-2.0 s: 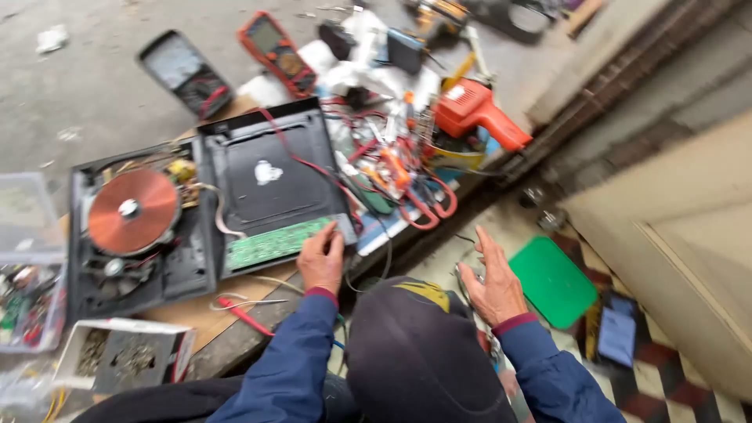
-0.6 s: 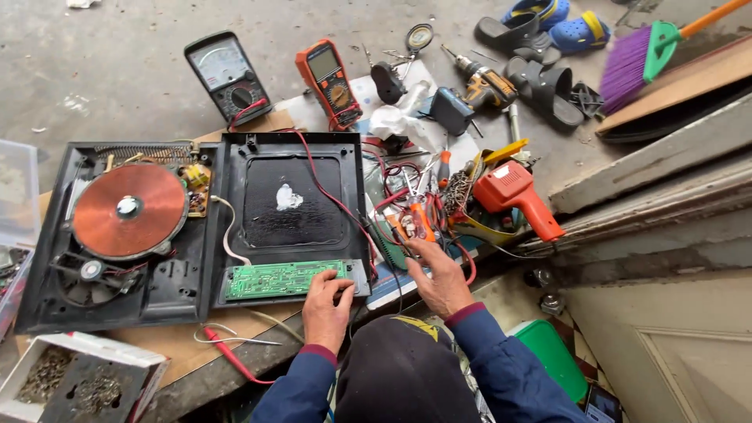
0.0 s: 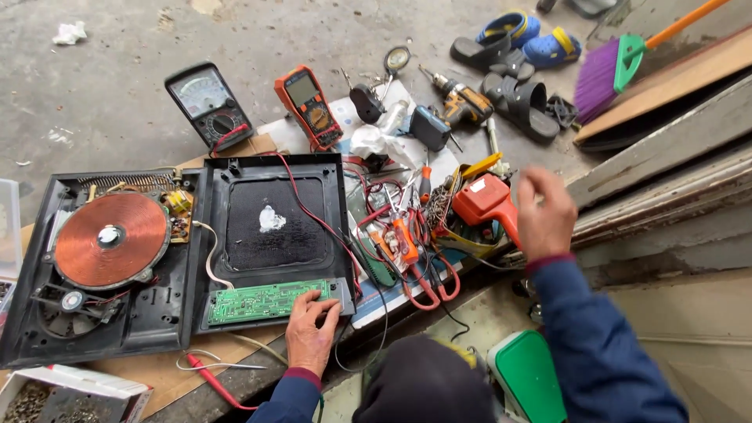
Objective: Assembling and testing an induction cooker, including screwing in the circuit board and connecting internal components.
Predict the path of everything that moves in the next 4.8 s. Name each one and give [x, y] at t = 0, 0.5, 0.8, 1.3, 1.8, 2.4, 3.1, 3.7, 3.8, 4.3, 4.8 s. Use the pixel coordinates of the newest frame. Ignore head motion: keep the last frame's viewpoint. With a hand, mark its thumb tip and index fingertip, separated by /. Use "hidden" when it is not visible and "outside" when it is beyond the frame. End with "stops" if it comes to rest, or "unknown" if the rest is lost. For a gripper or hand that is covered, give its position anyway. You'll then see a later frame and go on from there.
yellow and black cordless drill: [456, 110] [466, 88] [475, 81] [504, 71] [484, 134] [445, 258] [424, 258] [424, 261] [423, 261] [400, 252] [397, 243]
left hand: [338, 310]/[336, 306] [348, 312]/[340, 308] [354, 329]/[346, 326] [342, 302]/[338, 297] [343, 302]/[338, 291] [345, 309]/[342, 302] [343, 311]/[339, 305] [341, 311]/[338, 305] [341, 310]/[338, 305] [340, 310]/[337, 306] [330, 323]/[314, 303]
right hand: [526, 185]/[525, 173] [474, 89]/[481, 96] [462, 86]/[475, 92] [495, 71]/[498, 66] unknown

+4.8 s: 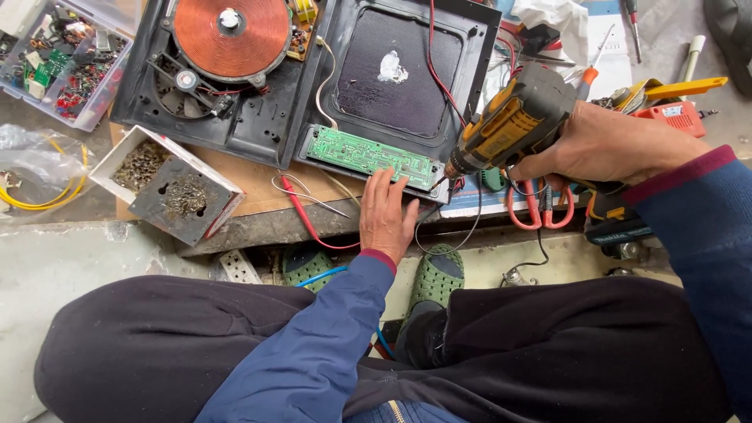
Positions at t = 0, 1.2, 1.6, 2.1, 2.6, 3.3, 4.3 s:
yellow and black cordless drill: [546, 141] [538, 135] [537, 134] [537, 134] [534, 132] [533, 129] [549, 111]
right hand: [518, 178]/[506, 151] [513, 175]/[506, 147] [511, 173]/[504, 147] [511, 171]/[504, 146] [511, 171]/[500, 144] [513, 169]/[500, 138] [540, 153]/[534, 114]

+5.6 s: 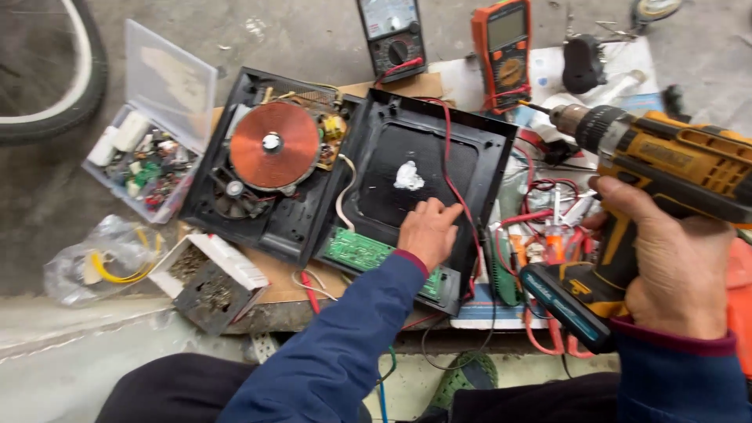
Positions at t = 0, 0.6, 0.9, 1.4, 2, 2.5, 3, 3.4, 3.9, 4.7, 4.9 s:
yellow and black cordless drill: [646, 194] [631, 195] [624, 197] [605, 188] [592, 189] [499, 304] [505, 401] [521, 396] [494, 354] [471, 323] [457, 298]
left hand: [449, 229]/[456, 210] [345, 189]/[348, 182] [364, 195]/[365, 188] [412, 187]/[408, 181] [407, 180]/[402, 180] [353, 268]/[358, 267] [378, 285]/[390, 284] [392, 292]/[401, 292] [403, 272]/[416, 270] [406, 273]/[412, 263] [405, 274]/[411, 266]
right hand: [610, 187]/[639, 164] [603, 187]/[637, 167] [592, 190]/[620, 168] [571, 185]/[594, 166] [560, 184]/[577, 166] [471, 320]/[471, 292] [476, 407]/[476, 374] [491, 402]/[492, 375] [464, 378]/[469, 331] [444, 342]/[449, 312] [433, 327]/[434, 287]

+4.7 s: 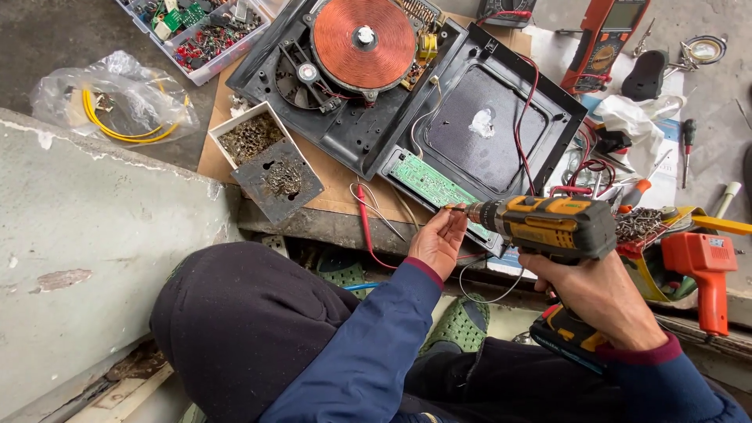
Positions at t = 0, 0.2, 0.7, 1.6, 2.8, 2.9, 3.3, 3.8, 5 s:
yellow and black cordless drill: [558, 249] [553, 224] [544, 183] [544, 180] [538, 177] [538, 177] [536, 175] [534, 175] [535, 162]
left hand: [445, 211]/[453, 204] [445, 212]/[450, 206] [431, 218]/[423, 206] [435, 219]/[430, 204] [435, 221]/[432, 204] [435, 221]/[431, 203] [435, 221]/[432, 203] [434, 222]/[431, 204] [436, 223]/[431, 211]
right hand: [528, 261]/[527, 240] [524, 246]/[520, 214] [519, 217]/[514, 195] [521, 213]/[516, 180] [518, 209]/[515, 174] [518, 209]/[514, 174] [519, 208]/[510, 173] [518, 207]/[508, 173] [534, 197]/[515, 163]

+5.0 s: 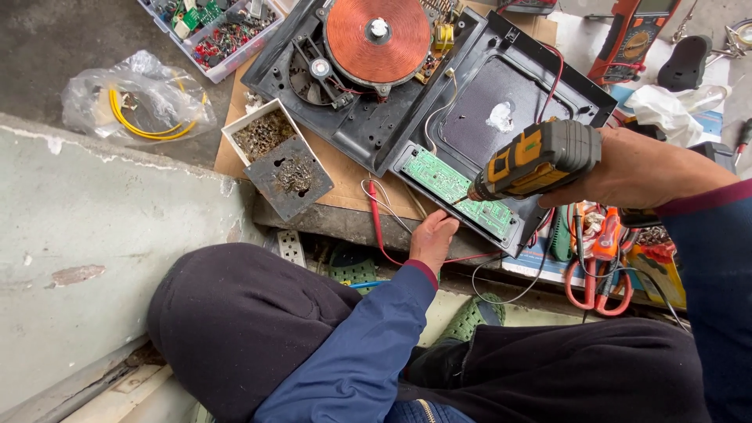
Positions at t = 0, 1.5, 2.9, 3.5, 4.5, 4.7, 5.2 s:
yellow and black cordless drill: [558, 168] [704, 169] [579, 312] [572, 316] [579, 226] [577, 219] [576, 187]
left hand: [452, 225]/[447, 212] [503, 122]/[499, 121] [427, 187]/[434, 187] [433, 188]/[437, 190] [473, 190]/[475, 181] stops
right hand: [555, 205]/[537, 168] [665, 163]/[667, 154] [553, 308]/[557, 277] [546, 310]/[549, 277] [548, 235]/[553, 215] [544, 230]/[548, 207] [547, 206]/[543, 184]

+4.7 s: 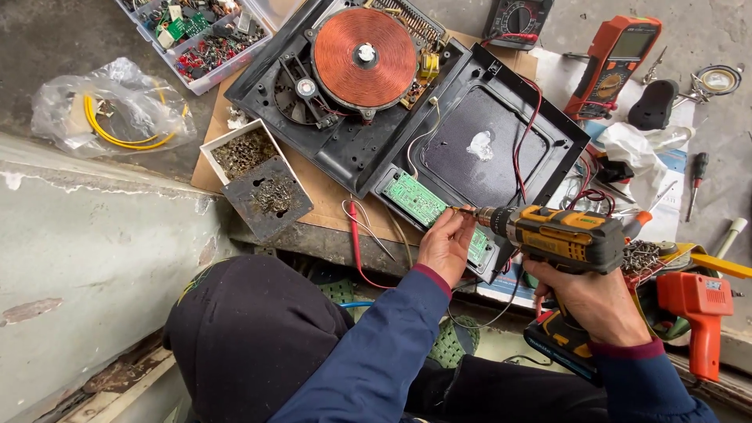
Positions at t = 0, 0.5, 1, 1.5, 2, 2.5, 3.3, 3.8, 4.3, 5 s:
yellow and black cordless drill: [564, 258] [565, 227] [555, 192] [557, 192] [559, 193] [558, 191] [558, 188] [549, 185] [595, 192] [633, 206]
left hand: [458, 217]/[458, 205] [456, 214]/[457, 206] [415, 248]/[408, 239] [421, 240]/[419, 232] [423, 243]/[421, 233] [424, 244]/[422, 233] [426, 244]/[423, 233] [426, 245]/[424, 237] [436, 224]/[438, 233] [426, 143]/[423, 137]
right hand: [531, 268]/[536, 244] [536, 244]/[532, 220] [533, 223]/[528, 201] [535, 223]/[531, 198] [537, 223]/[535, 199] [538, 223]/[534, 201] [540, 219]/[534, 196] [546, 224]/[533, 189] [554, 199]/[564, 164] [589, 205]/[596, 180]

